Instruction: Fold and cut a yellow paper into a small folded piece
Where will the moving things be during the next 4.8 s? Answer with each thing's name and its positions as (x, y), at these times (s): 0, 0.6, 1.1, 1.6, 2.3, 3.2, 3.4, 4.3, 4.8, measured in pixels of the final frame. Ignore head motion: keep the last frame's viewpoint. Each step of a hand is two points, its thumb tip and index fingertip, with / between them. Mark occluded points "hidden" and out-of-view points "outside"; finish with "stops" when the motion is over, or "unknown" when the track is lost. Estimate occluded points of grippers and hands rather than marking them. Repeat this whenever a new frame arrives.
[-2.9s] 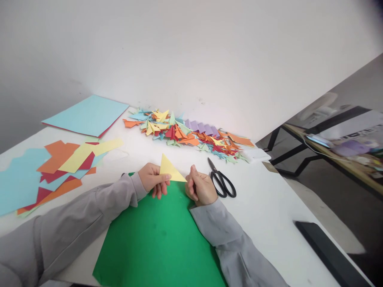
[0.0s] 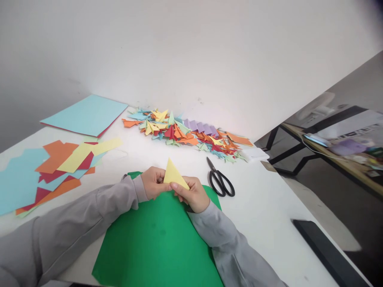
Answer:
folded yellow paper: (174, 175) (178, 175) (179, 173) (176, 172) (174, 168) (177, 183) (178, 188) (176, 193) (174, 193)
left hand: (179, 188)/(175, 189) (176, 179)/(166, 181) (176, 174)/(163, 180) (178, 180)/(168, 180) (173, 167)/(166, 178) (176, 177)/(165, 186) (178, 182)/(168, 189) (177, 190)/(167, 190) (175, 182)/(168, 189)
right hand: (171, 183)/(175, 194) (169, 185)/(169, 193) (171, 181)/(179, 199) (169, 182)/(170, 192) (174, 176)/(175, 196) (176, 174)/(173, 187) (171, 179)/(174, 192) (171, 179)/(175, 189) (179, 172)/(174, 188)

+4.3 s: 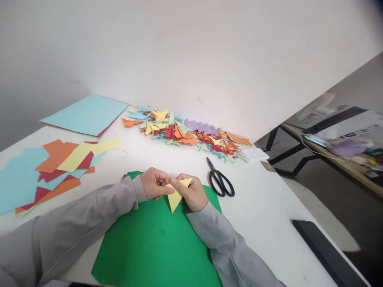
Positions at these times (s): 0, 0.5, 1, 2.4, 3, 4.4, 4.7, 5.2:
folded yellow paper: (176, 193) (173, 193) (175, 188) (173, 172) (173, 167) (173, 167) (173, 168) (172, 175)
left hand: (177, 190)/(167, 190) (175, 182)/(168, 188) (174, 177)/(166, 184) (175, 182)/(170, 186) (171, 169)/(163, 175) (171, 164)/(167, 181) (171, 162)/(167, 182) (173, 169)/(167, 177)
right hand: (171, 179)/(175, 189) (179, 172)/(174, 188) (184, 171)/(175, 189) (174, 177)/(175, 186) stops

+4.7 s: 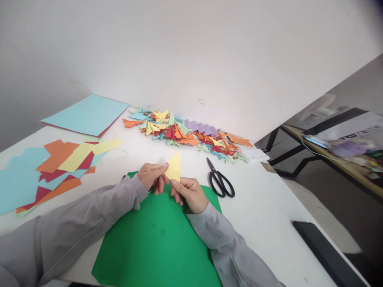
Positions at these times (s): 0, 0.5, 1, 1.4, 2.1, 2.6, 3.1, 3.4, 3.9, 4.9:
folded yellow paper: (174, 168) (172, 175) (173, 191) (170, 194) (170, 193) (176, 179) (173, 182) (172, 181) (172, 179) (171, 176)
left hand: (172, 162)/(168, 182) (173, 170)/(167, 178) (176, 177)/(168, 186) (176, 178)/(167, 186) (169, 164)/(168, 176) (173, 180)/(175, 174) (178, 191)/(177, 177) (175, 191)/(176, 172) (175, 189)/(174, 170) (171, 181)/(172, 168)
right hand: (171, 179)/(172, 194) (173, 180)/(171, 193) (172, 181)/(167, 194) (168, 192)/(164, 196) (170, 188)/(170, 197) (175, 176)/(182, 191) (178, 177)/(175, 193) (176, 178)/(174, 192) (175, 178)/(173, 191) (176, 178)/(175, 186)

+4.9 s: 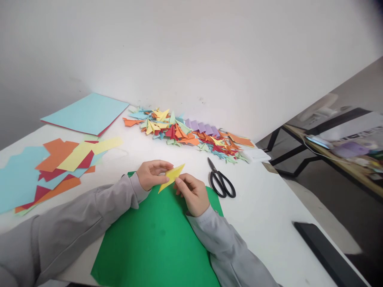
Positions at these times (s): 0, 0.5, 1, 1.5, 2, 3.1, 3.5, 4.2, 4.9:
left hand: (171, 181)/(172, 167) (173, 189)/(179, 169) (172, 187)/(179, 169) (173, 186)/(179, 166) (174, 179)/(176, 167) (173, 180)/(173, 168) (174, 179)/(174, 172) (176, 176)/(176, 175) (175, 173)/(175, 173)
right hand: (176, 178)/(175, 186) (176, 181)/(175, 180) (179, 178)/(176, 176) (179, 179)/(175, 167) (184, 179)/(174, 170) (175, 180)/(176, 173) (176, 178)/(176, 177) (176, 178)/(174, 178) (177, 177)/(174, 182)

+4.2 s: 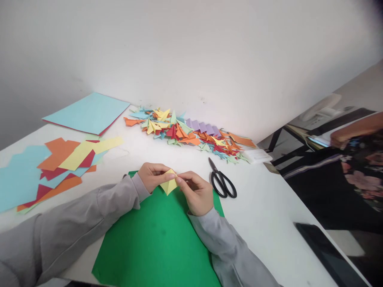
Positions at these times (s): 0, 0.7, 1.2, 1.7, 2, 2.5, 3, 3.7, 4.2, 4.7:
left hand: (177, 176)/(177, 175) (176, 173)/(175, 173) (175, 181)/(178, 162) (174, 181)/(176, 163) (173, 175)/(173, 170) (175, 177)/(177, 175) (170, 166)/(179, 170) (174, 180)/(173, 163) (175, 175)/(175, 173) (175, 173)/(174, 175)
right hand: (177, 178)/(175, 178) (178, 177)/(175, 182) (181, 173)/(177, 176) (185, 170)/(178, 173) (176, 180)/(176, 171) (175, 182)/(171, 175) (178, 184)/(174, 177) (178, 177)/(177, 175) (175, 179)/(175, 178) (173, 180)/(175, 179)

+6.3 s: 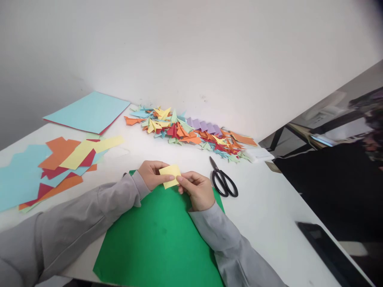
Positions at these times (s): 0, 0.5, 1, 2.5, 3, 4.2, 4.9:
folded yellow paper: (171, 175) (170, 175) (174, 176) (178, 179) (176, 182) (177, 182) (176, 171)
left hand: (177, 179)/(176, 170) (175, 181)/(174, 170) (176, 185)/(176, 173) (179, 186)/(176, 181) (178, 177)/(175, 177) (179, 175)/(178, 179) (172, 171)/(176, 167)
right hand: (177, 177)/(178, 178) (177, 176)/(178, 176) (178, 175)/(178, 174) (178, 175)/(179, 176) (175, 179)/(176, 180) (182, 174)/(177, 176) (184, 172)/(184, 165)

